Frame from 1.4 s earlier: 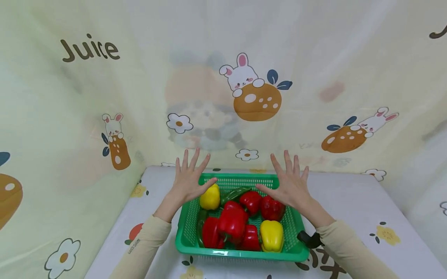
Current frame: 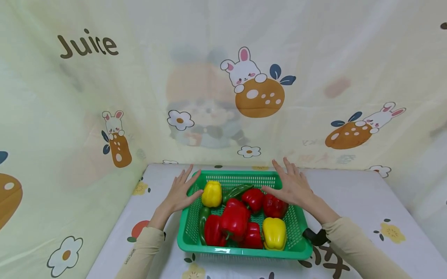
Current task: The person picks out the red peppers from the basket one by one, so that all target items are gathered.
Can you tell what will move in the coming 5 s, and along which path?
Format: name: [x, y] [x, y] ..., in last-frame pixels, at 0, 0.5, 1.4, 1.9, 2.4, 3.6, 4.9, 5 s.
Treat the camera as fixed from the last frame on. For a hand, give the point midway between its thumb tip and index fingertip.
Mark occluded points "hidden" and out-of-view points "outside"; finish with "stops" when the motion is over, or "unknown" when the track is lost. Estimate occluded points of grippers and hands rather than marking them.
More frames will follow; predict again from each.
red bell pepper: [275, 206] [275, 206] [275, 206] [273, 206] [273, 206] [291, 170] [318, 179] [318, 180]
right hand: [274, 173] [272, 180] [273, 193] [272, 196] [271, 197] [291, 167] [318, 178] [318, 178]

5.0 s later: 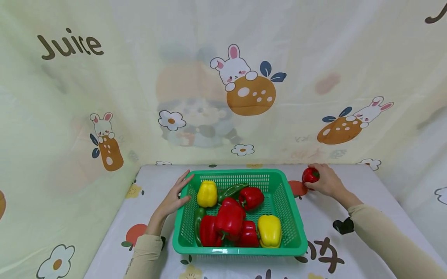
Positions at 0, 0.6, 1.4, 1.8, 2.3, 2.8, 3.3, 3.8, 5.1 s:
red bell pepper: [251, 198] [251, 198] [251, 198] [251, 198] [251, 198] [249, 198] [247, 199] [250, 198] [269, 170]
right hand: [311, 174] [312, 177] [306, 172] [284, 172] [262, 183] [254, 194] [253, 197] [255, 196] [275, 168]

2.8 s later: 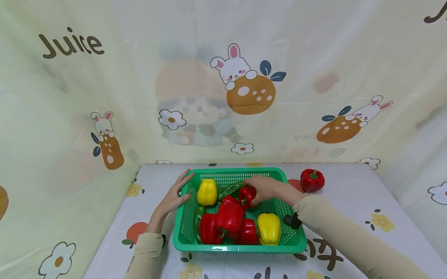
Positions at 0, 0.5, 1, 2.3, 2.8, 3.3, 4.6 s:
red bell pepper: [249, 196] [247, 198] [250, 196] [269, 169] [288, 159] [313, 155] [337, 175]
right hand: [253, 193] [252, 196] [255, 195] [275, 167] [295, 157] [320, 152] [346, 172]

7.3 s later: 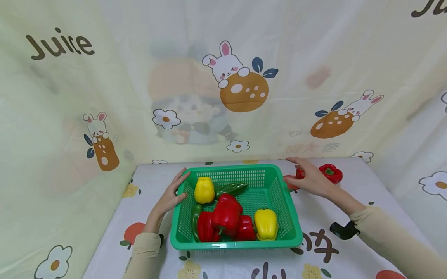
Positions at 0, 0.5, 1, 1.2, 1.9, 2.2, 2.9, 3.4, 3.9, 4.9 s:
red bell pepper: [227, 216] [227, 216] [226, 220] [225, 222] [231, 216] [237, 214] [257, 189] [295, 173] [311, 187] [314, 193]
right hand: [291, 168] [247, 199] [230, 216] [228, 221] [236, 215] [240, 212] [264, 184] [302, 171] [318, 183] [320, 188]

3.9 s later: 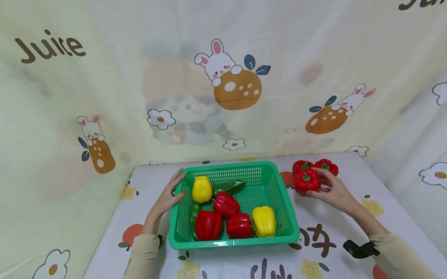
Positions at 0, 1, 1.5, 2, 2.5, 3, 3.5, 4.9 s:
red bell pepper: [307, 182] [310, 188] [312, 189] stops
right hand: [314, 178] [316, 184] [318, 184] [324, 178] [313, 169] [275, 169] [241, 189] [226, 196]

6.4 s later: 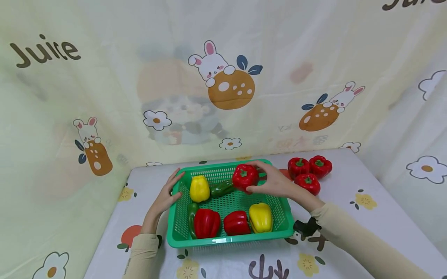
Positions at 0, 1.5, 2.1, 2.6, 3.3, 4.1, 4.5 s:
red bell pepper: [245, 177] [329, 162] [337, 175] [334, 182] stops
right hand: [252, 175] [336, 159] [343, 172] [340, 179] [339, 180] [322, 169] [294, 173]

